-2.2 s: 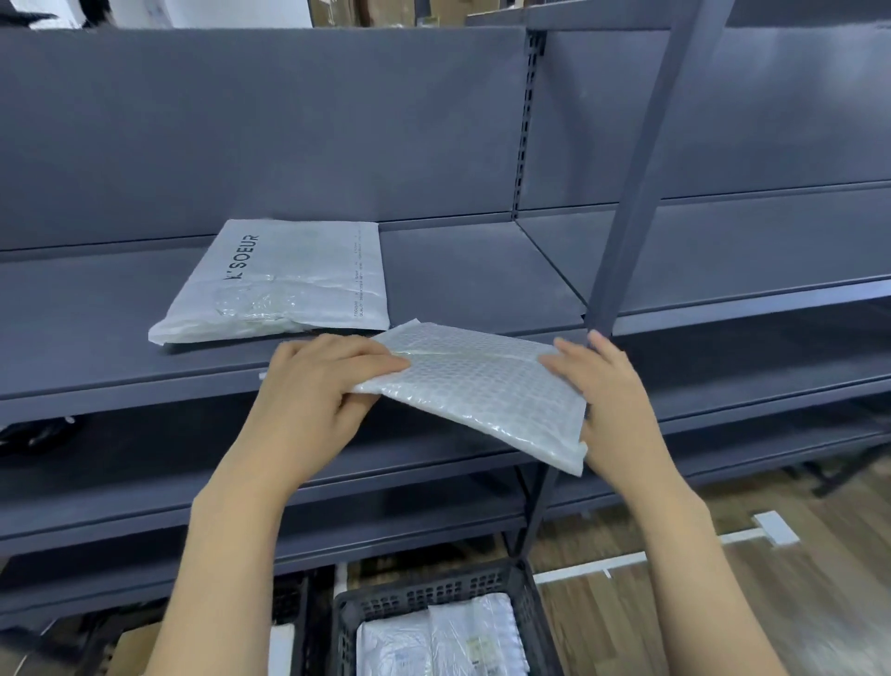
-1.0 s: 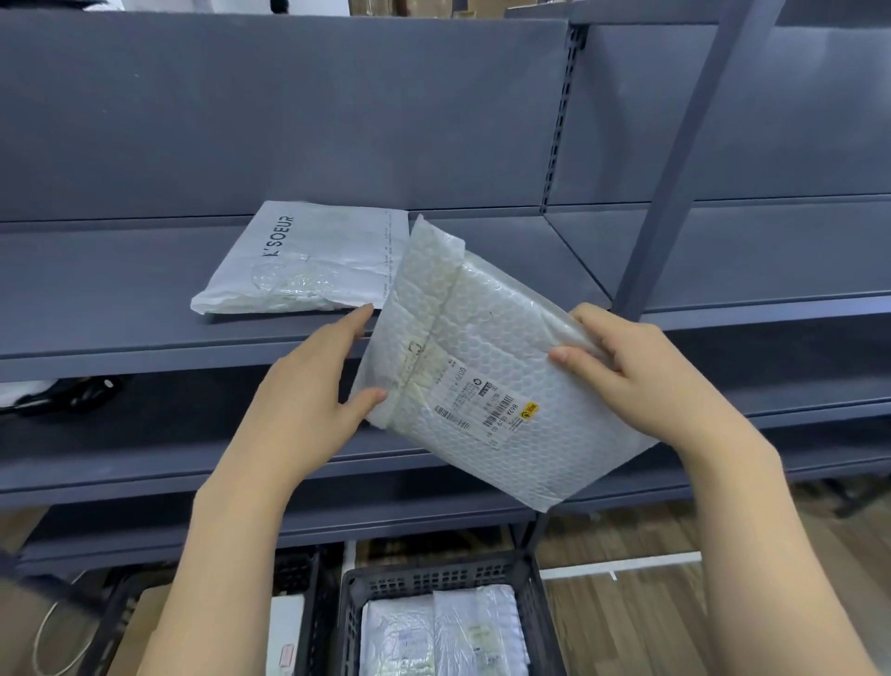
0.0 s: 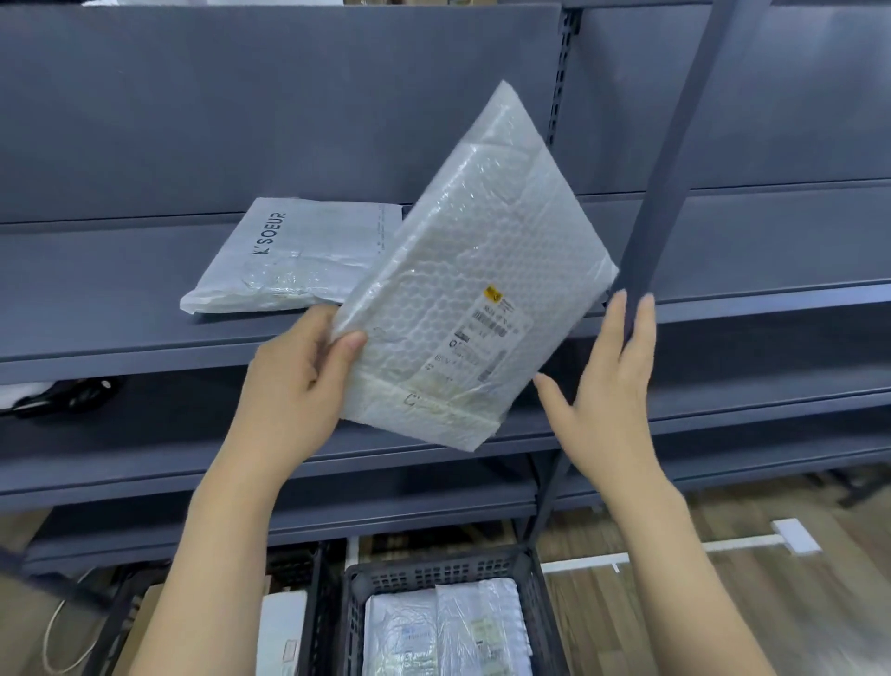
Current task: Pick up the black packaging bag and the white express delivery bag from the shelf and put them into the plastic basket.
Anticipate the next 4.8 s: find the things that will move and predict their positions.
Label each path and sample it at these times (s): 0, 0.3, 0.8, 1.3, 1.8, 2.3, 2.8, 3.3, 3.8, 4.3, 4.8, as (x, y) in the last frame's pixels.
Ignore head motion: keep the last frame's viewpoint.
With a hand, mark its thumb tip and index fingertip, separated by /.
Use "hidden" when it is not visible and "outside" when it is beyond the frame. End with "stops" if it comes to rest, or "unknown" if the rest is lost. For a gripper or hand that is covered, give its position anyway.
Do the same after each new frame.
white bubble mailer with yellow-marked label: (473, 279) (475, 282) (442, 309) (396, 300) (354, 335) (376, 444) (417, 553) outside (418, 654) (411, 649) (412, 646)
left hand: (363, 324)/(367, 337) (369, 335)/(379, 341) (352, 396)/(322, 310) (337, 422)/(263, 329) (308, 461)/(236, 377) (339, 542)/(279, 453) (376, 631)/(348, 543) outside outside/(377, 650) outside/(373, 644) outside/(390, 623)
right hand: (543, 369)/(623, 294) (489, 419)/(559, 345) (478, 433)/(551, 337) (465, 413)/(513, 313) (433, 436)/(461, 336) (449, 529)/(461, 447) (478, 633)/(487, 554) outside outside/(462, 643) outside/(444, 630) outside/(428, 614)

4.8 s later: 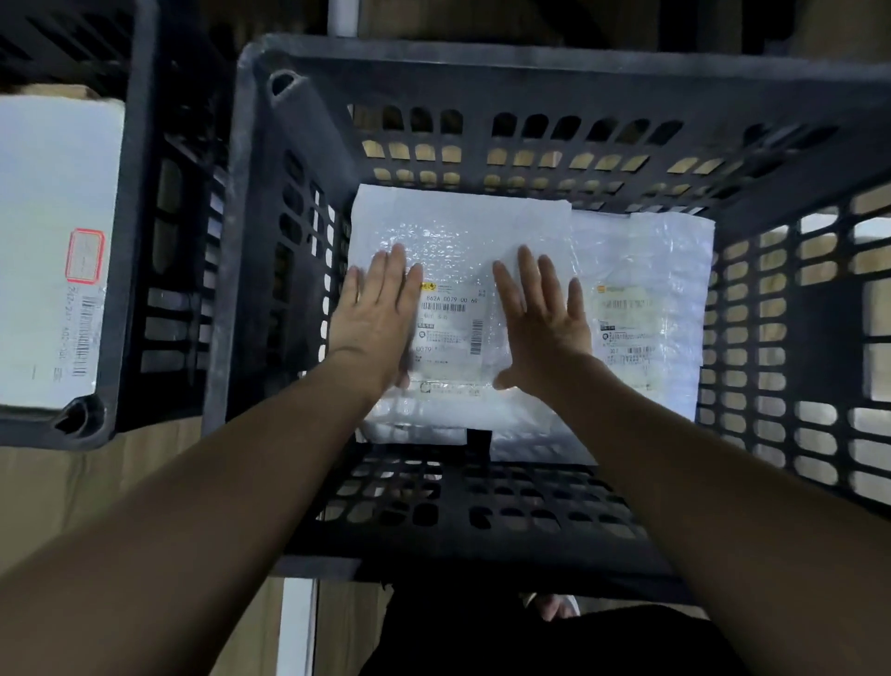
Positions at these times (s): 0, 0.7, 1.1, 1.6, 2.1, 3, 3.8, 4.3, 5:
left hand: (402, 378)/(409, 255) (396, 364)/(403, 272) (386, 362)/(397, 297) (417, 353)/(416, 232) (421, 350)/(418, 243) (396, 390)/(386, 291) unknown
right hand: (493, 377)/(504, 254) (490, 372)/(494, 270) (498, 370)/(503, 295) (484, 328)/(503, 251) (485, 344)/(507, 247) (507, 374)/(515, 278) unknown

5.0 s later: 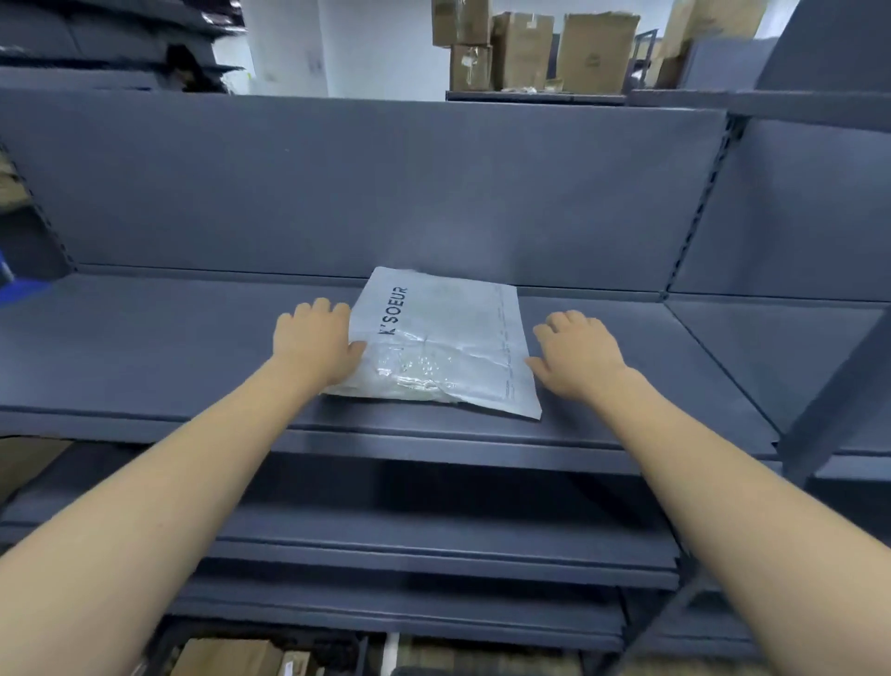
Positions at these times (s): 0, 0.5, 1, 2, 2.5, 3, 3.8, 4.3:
white K'SOEUR delivery bag: (439, 342) (436, 344) (436, 355) (576, 489) (557, 566) (565, 641) (589, 597) (587, 561)
left hand: (361, 337)/(338, 312) (385, 333)/(359, 334) (390, 354)/(376, 341) (456, 572)/(431, 515) (454, 620)/(369, 499) (470, 614)/(454, 507) (426, 644)/(490, 565) (398, 613)/(444, 568)
right hand: (528, 351)/(540, 329) (492, 350)/(522, 350) (503, 361)/(510, 348) (698, 615)/(687, 555) (688, 643)/(710, 624) (661, 662)/(660, 641) outside/(666, 640) (746, 617)/(738, 527)

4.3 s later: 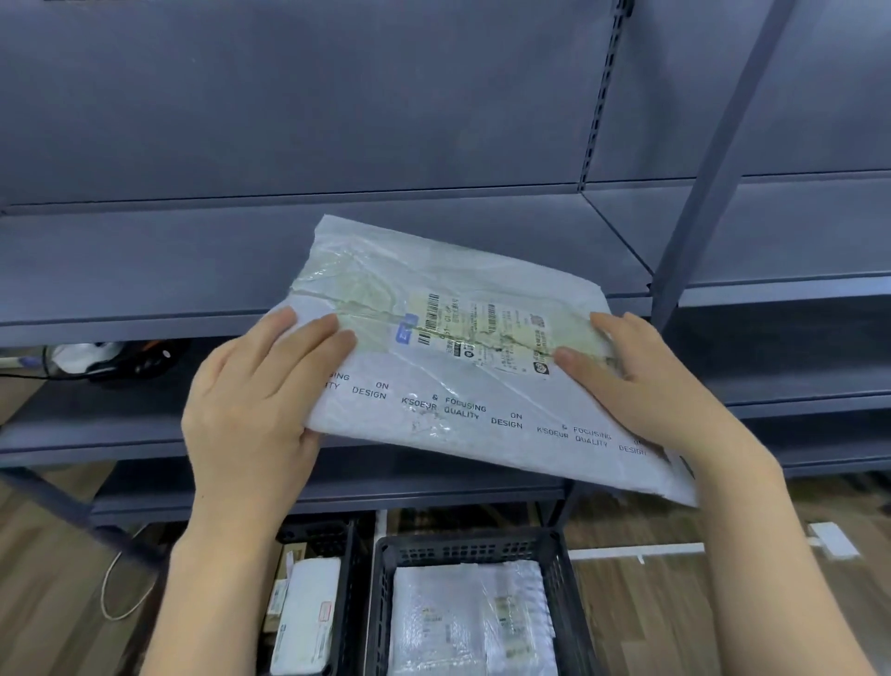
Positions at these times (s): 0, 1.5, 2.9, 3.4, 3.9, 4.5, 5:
white K'SOEUR delivery bag: (466, 351) (454, 422) (468, 291) (468, 330) (507, 515) (497, 631) (501, 630)
left hand: (304, 366)/(335, 333) (317, 346)/(320, 312) (429, 391)/(344, 296) (422, 419)/(352, 325) (473, 565)/(426, 481) (469, 640)/(432, 581) (478, 640)/(447, 598)
right hand: (555, 347)/(579, 315) (514, 345)/(536, 326) (533, 369)/(619, 282) (524, 406)/(604, 334) (554, 569)/(630, 518) (527, 643)/(572, 619) (526, 636)/(559, 599)

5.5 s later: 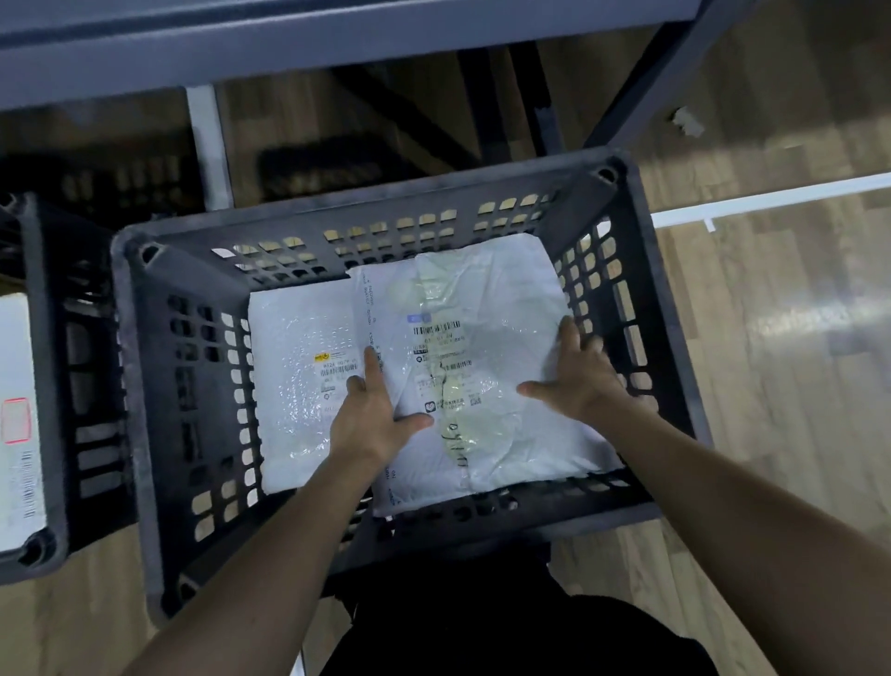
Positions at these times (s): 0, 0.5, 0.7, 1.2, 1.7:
left hand: (434, 416)/(369, 345) (435, 454)/(406, 339) (441, 451)/(408, 344) (420, 384)/(391, 287) (420, 384)/(394, 299)
right hand: (519, 391)/(568, 315) (515, 432)/(494, 323) (503, 427)/(494, 326) (487, 369)/(486, 271) (492, 388)/(492, 289)

